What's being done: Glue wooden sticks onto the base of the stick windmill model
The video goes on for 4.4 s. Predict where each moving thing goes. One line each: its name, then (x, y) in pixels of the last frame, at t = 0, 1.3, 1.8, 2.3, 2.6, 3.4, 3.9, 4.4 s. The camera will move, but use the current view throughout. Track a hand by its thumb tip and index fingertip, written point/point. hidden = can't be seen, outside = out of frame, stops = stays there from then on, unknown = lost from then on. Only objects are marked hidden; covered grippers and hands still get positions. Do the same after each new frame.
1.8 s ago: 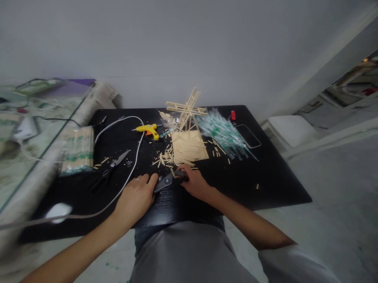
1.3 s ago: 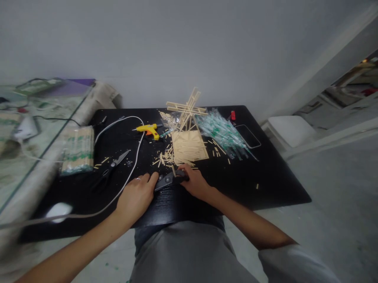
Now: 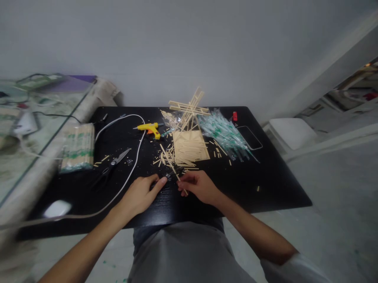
black cutting shears: (162, 180) (164, 185) (150, 166) (156, 154) (158, 155) (172, 173) (171, 175) (169, 175)
long wooden stick: (175, 173) (180, 186) (182, 184) (174, 190) (173, 189) (175, 180) hidden hidden
left hand: (166, 177)/(160, 189) (169, 183)/(157, 196) (157, 173)/(150, 182) (169, 165)/(165, 167) (170, 164)/(165, 164) (172, 176)/(174, 173) (172, 179)/(174, 175) (172, 178)/(172, 177)
right hand: (176, 185)/(178, 185) (178, 196)/(172, 178) (179, 192)/(175, 173) (172, 202)/(167, 188) (172, 200)/(165, 190) (171, 179)/(173, 176) (171, 180)/(172, 180) (171, 181)/(172, 179)

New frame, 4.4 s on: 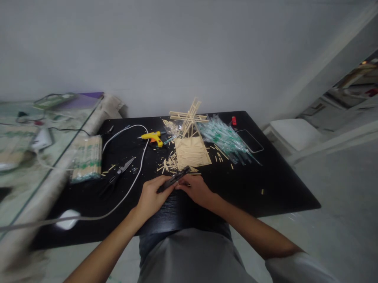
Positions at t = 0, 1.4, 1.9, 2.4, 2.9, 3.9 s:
black cutting shears: (172, 181) (167, 189) (167, 190) (160, 180) (161, 184) (163, 187)
long wooden stick: hidden hidden hidden (189, 185) (189, 185) (182, 187)
left hand: (175, 184)/(176, 183) (164, 195)/(156, 188) (148, 196)/(153, 195) (152, 185)/(153, 176) (165, 183)/(157, 187) (170, 184)/(158, 196)
right hand: (175, 187)/(176, 186) (181, 186)/(176, 175) (180, 187)/(178, 177) (189, 179)/(191, 176) (189, 183)/(189, 185) (179, 194)/(173, 179)

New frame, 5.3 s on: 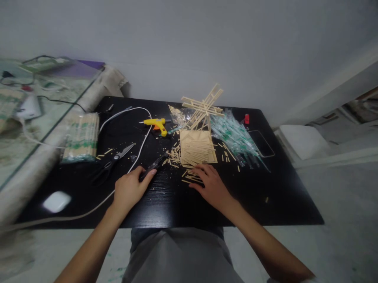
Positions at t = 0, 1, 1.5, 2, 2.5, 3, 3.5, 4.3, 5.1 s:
left hand: (152, 171)/(145, 175) (156, 174)/(145, 179) (148, 169)/(143, 175) (145, 168)/(142, 175) (146, 168)/(143, 174) (147, 168)/(143, 174) (149, 169)/(144, 174) stops
right hand: (191, 181)/(190, 172) (178, 169)/(179, 172) (166, 171)/(165, 171) (166, 160)/(163, 154) (161, 174)/(160, 162) (174, 166)/(173, 166) (193, 167)/(190, 167) (199, 175)/(195, 173) (198, 175)/(193, 176)

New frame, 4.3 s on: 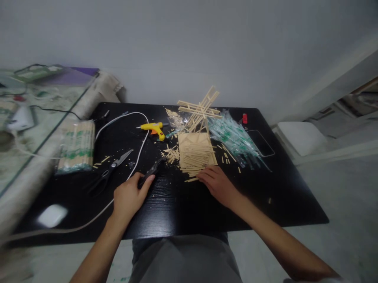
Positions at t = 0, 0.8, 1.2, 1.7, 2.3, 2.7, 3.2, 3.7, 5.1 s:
small bunch of cut wooden sticks: (194, 178) (189, 177) (189, 179) (201, 184) (198, 183) (203, 171) (195, 142) (191, 150) (194, 150)
right hand: (200, 179)/(195, 177) (199, 179)/(193, 181) (199, 184)/(191, 180) (211, 173)/(203, 177) (200, 186)/(203, 186) (203, 177)/(204, 180) (200, 142)/(200, 141) (194, 149)/(195, 146) (197, 156)/(195, 158)

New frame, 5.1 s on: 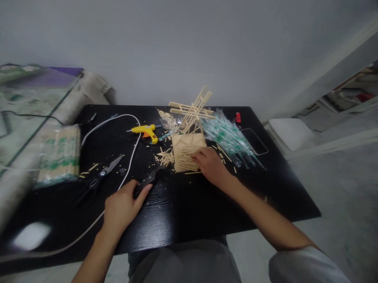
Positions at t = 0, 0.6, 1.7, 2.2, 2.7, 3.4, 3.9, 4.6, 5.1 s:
black cutting shears: (149, 179) (149, 180) (149, 179) (148, 179) (139, 176) (94, 179) (99, 178) stops
short wooden stick: (193, 173) (193, 173) (194, 176) (186, 175) (150, 231) (136, 187) (159, 183) (190, 181) (199, 186)
left hand: (146, 186)/(138, 191) (147, 187)/(138, 190) (146, 187)/(138, 191) (146, 186)/(138, 191) (139, 181)/(137, 190) (83, 179)/(115, 187) (88, 178)/(117, 186) stops
right hand: (192, 159)/(190, 161) (198, 152)/(197, 154) (200, 175)/(200, 178) (194, 177)/(190, 177) (155, 231)/(159, 234) (137, 188)/(143, 192) (166, 180)/(170, 187) (195, 182)/(197, 190) (203, 185)/(204, 193)

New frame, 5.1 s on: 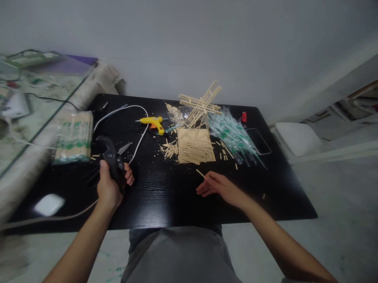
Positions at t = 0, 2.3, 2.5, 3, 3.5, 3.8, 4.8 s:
black cutting shears: (112, 158) (85, 147) (112, 144) stops
short wooden stick: (201, 175) (177, 174) (176, 174) (183, 167) stops
left hand: (103, 157)/(127, 169) (95, 148)/(87, 147) (116, 149)/(101, 141) (119, 149)/(108, 138) (158, 206)/(163, 198) (164, 129)/(159, 125) (165, 133)/(165, 136)
right hand: (205, 176)/(205, 184) (183, 176)/(181, 177) (183, 176)/(181, 178) (187, 172)/(186, 175) stops

